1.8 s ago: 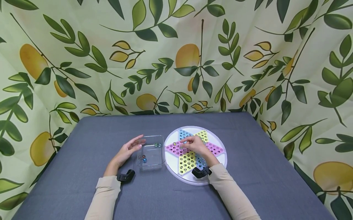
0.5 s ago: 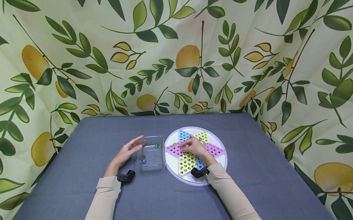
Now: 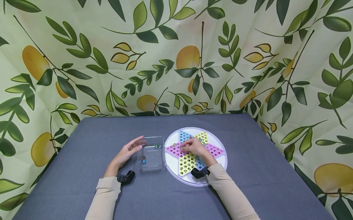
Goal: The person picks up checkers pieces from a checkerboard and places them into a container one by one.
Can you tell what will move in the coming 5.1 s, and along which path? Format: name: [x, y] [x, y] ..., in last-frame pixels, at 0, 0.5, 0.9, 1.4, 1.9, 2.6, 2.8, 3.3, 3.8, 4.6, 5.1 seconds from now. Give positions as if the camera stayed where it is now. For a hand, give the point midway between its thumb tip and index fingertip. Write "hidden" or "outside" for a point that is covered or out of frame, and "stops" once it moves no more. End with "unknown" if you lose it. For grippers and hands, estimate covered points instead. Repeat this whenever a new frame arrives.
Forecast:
green glass marble: [181, 149] [181, 147] [178, 146] [176, 146] [173, 145] [164, 150] [162, 151] [161, 151] [154, 147] stops
right hand: [182, 149] [182, 149] [180, 148] [178, 147] [174, 147] [165, 153] [163, 154] [162, 154] [167, 149] [174, 144] [175, 145]

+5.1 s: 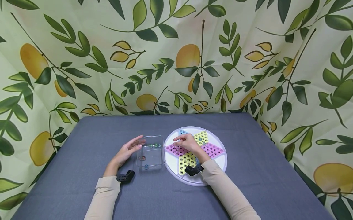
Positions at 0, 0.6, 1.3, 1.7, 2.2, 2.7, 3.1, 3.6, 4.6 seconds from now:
yellow glass marble: [174, 144] [174, 144] [175, 145] [175, 144] [175, 143] [173, 141] [165, 141] [160, 148] [151, 167]
right hand: [175, 144] [175, 146] [176, 146] [176, 146] [176, 144] [173, 142] [166, 143] [159, 150] [157, 151]

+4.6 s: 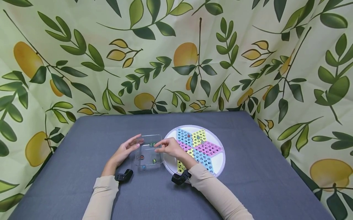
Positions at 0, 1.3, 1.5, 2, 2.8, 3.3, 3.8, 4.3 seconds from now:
right hand: [155, 150] [170, 143] [174, 142] [183, 142] [195, 140] [202, 141] [204, 143] [204, 144]

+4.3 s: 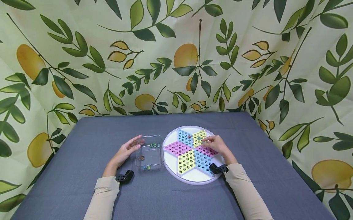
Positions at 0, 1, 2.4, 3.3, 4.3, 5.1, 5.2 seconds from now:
blue glass marble: [202, 142] [202, 142] [197, 141] [191, 140] [183, 142] [175, 143] [174, 143]
right hand: [205, 144] [205, 144] [199, 142] [192, 141] [184, 144] [176, 145] [175, 145]

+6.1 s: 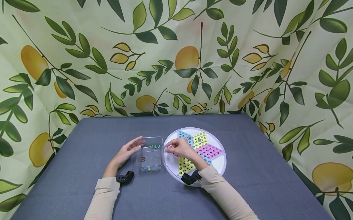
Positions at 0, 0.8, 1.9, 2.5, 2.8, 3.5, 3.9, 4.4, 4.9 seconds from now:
blue glass marble: [165, 148] [162, 151] [145, 164] stops
right hand: [166, 151] [162, 154] [163, 154] [170, 151] [173, 149] [181, 144] [186, 142] [192, 140] [195, 139]

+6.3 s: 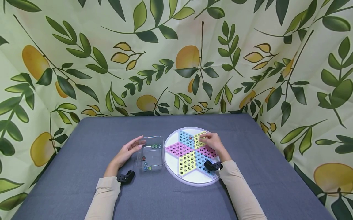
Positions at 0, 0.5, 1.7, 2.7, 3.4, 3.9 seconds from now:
teal glass marble: [200, 139] [200, 140] [201, 139] [197, 138] [193, 138] [189, 139]
right hand: [202, 139] [201, 140] [202, 141] [199, 139] [194, 139] [190, 140]

